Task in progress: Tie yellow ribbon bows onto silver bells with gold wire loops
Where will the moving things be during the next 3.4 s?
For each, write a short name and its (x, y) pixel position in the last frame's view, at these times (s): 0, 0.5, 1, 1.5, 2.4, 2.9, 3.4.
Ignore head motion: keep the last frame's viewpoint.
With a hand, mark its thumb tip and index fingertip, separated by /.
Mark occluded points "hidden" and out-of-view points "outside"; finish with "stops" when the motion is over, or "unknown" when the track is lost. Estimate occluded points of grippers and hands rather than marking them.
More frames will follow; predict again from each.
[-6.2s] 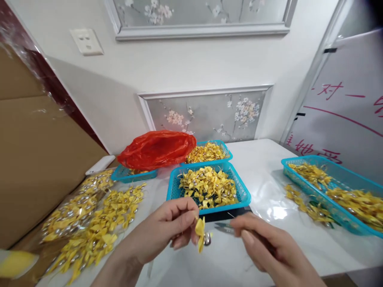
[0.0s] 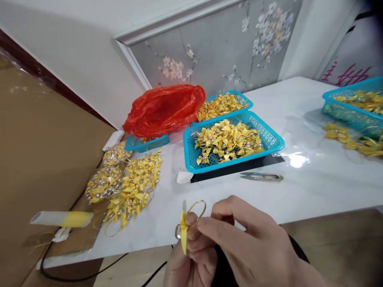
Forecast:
yellow ribbon bow with silver bell and gold loop: (183, 230) (186, 232) (195, 226) (206, 230) (210, 227) (214, 225) (215, 230)
left hand: (198, 230)/(189, 223) (197, 240)/(185, 238) (198, 234)/(195, 219) (206, 239)/(199, 227) (206, 230)/(204, 226) unknown
right hand: (207, 230)/(193, 239) (211, 228)/(202, 247) (217, 224)/(205, 236) (225, 223)/(211, 242) (231, 225)/(218, 241) (234, 222)/(216, 228) (234, 223)/(224, 223)

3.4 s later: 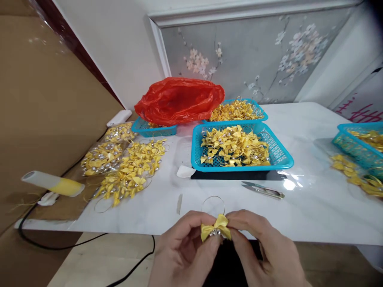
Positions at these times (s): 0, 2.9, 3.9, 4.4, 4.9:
yellow ribbon bow with silver bell and gold loop: (216, 229) (211, 207) (212, 207) (214, 208) (214, 205)
sewing needle with thread: hidden hidden (219, 214) (221, 213) (209, 208)
left hand: (226, 234)/(219, 225) (214, 203)/(209, 208) (210, 205)/(207, 207) (209, 208)/(210, 209) (209, 207)/(211, 207)

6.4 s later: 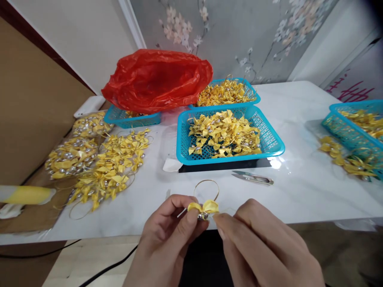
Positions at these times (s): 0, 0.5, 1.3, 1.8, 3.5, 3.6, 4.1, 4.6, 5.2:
yellow ribbon bow with silver bell and gold loop: (203, 210) (203, 209) (204, 207) (205, 206) (206, 212) (203, 218) (198, 239) (192, 231) (181, 205)
left hand: (200, 207)/(198, 209) (203, 205)/(198, 206) (205, 204)/(202, 207) (204, 201)/(199, 204) (202, 209)/(201, 215) (201, 210)/(197, 216) (195, 225)/(198, 231) (188, 220)/(189, 226) (183, 200)/(178, 203)
right hand: (224, 221)/(216, 221) (229, 221)/(217, 220) (231, 219)/(214, 215) (234, 216)/(218, 215) unknown

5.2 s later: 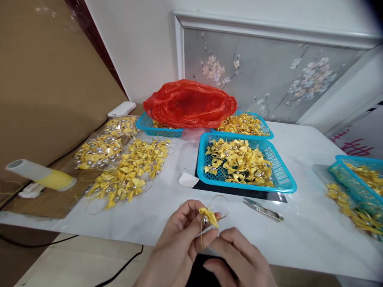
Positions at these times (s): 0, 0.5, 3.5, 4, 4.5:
yellow ribbon bow with silver bell and gold loop: (208, 217) (206, 215) hidden hidden (232, 248)
right hand: (214, 255)/(204, 247) (210, 247)/(201, 252) (312, 192)/(298, 181) (276, 225)/(255, 225) (243, 230)/(246, 254)

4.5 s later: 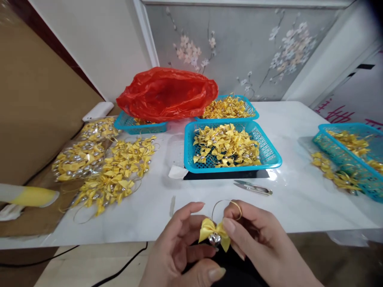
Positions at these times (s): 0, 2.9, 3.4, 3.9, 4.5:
yellow ribbon bow with silver bell and gold loop: (214, 234) hidden (208, 205) (205, 207) (202, 207)

